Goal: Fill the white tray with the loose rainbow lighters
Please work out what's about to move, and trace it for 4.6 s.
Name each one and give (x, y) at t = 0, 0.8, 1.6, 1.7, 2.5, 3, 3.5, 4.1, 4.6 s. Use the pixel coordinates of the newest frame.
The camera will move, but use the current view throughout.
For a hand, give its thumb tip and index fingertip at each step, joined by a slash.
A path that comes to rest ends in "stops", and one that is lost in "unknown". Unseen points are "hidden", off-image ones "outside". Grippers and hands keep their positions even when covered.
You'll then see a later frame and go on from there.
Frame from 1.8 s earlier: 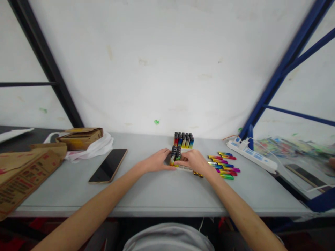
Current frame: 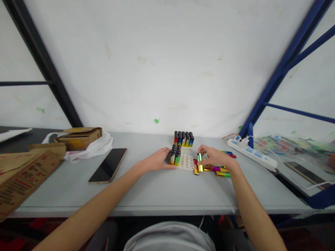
green and gold lighter: (200, 162) hidden (196, 148) (195, 148) (187, 150) (182, 151) stops
red and gold lighter: (196, 167) (196, 167) (196, 167) (196, 167) (196, 167) (196, 167) (196, 167) (196, 155) (193, 145)

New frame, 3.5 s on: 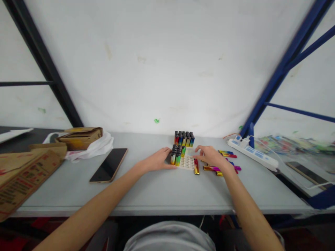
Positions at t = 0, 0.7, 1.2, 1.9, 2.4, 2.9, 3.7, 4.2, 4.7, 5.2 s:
red and gold lighter: (196, 167) (196, 155) (192, 145) (193, 148) (195, 148) (195, 148) (186, 152) (183, 152) stops
blue and gold lighter: (216, 155) (216, 155) (216, 155) (216, 155) (216, 155) (216, 155) (216, 155) (214, 155) (213, 155) (207, 151)
right hand: (193, 158)/(194, 154) (193, 159)/(192, 151) (188, 145)/(186, 142) (185, 145)/(192, 154) (188, 146)/(195, 154) (188, 146)/(194, 153) (184, 152)/(188, 156) (191, 147)/(195, 152) (209, 151)/(213, 151) (208, 153)/(209, 152)

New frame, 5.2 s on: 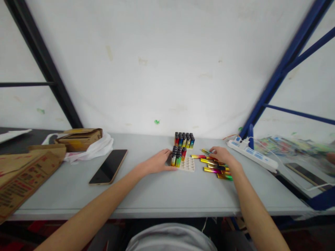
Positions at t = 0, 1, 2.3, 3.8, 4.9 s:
blue and gold lighter: (208, 152) (196, 143) (194, 147) (184, 156) (184, 156)
right hand: (209, 154)/(209, 154) (192, 142)/(194, 149) (187, 145)/(191, 152) (200, 159)/(200, 157) unknown

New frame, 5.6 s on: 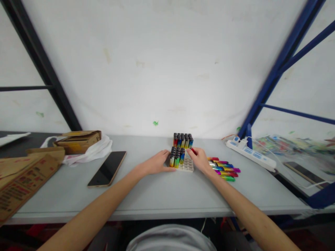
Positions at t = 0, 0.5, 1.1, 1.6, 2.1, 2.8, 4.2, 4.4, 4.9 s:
pink-red and gold lighter: (194, 151) (192, 150) (185, 160) (182, 161) stops
blue rainbow lighter: hidden hidden hidden hidden (209, 163) (208, 161) (195, 147) (195, 150) (194, 150)
right hand: (186, 148)/(193, 157) (185, 148)/(189, 154) (184, 158)/(189, 165) (181, 160)/(186, 164) (204, 158)/(202, 152) (209, 163)/(207, 163) (189, 145)/(194, 154) (189, 148)/(194, 155) (187, 147)/(193, 155)

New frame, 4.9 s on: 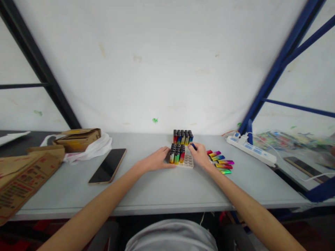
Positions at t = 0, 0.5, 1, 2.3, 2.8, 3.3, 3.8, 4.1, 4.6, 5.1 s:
white lighter tray: (183, 162) (183, 162) (183, 162) (183, 162) (183, 162) (175, 160) stops
blue rainbow lighter: (194, 146) (193, 143) (184, 157) (174, 159) stops
gold metallic lighter: hidden hidden hidden (201, 157) (191, 143) (190, 146) (191, 148) (192, 147) (192, 148) (189, 151)
left hand: (176, 167)/(175, 155) (176, 167)/(175, 155) (176, 168)/(175, 154) (176, 168)/(175, 154) (175, 167)/(174, 154) (168, 166)/(168, 151) (171, 168)/(171, 149) stops
right hand: (187, 144)/(192, 152) (188, 143)/(187, 144) (181, 155)/(183, 154) (203, 161)/(203, 160) (191, 144)/(191, 143) (189, 142)/(189, 150) (186, 145)/(194, 154) (188, 146)/(193, 154) (187, 145)/(193, 155) (185, 145)/(189, 152)

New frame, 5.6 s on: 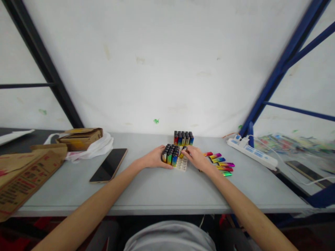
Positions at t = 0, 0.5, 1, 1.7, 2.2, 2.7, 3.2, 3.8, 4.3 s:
red rainbow lighter: (208, 154) (208, 154) (202, 142) (190, 146) (193, 151) (193, 150) (190, 149) (185, 154) (183, 153)
right hand: (181, 151)/(185, 156) (197, 151)/(195, 148) (199, 144)/(199, 144) (188, 145)/(191, 151) (187, 150)/(192, 156) (186, 149)/(193, 155) (185, 147)/(189, 153) (182, 153)/(188, 159) (180, 154)/(184, 159)

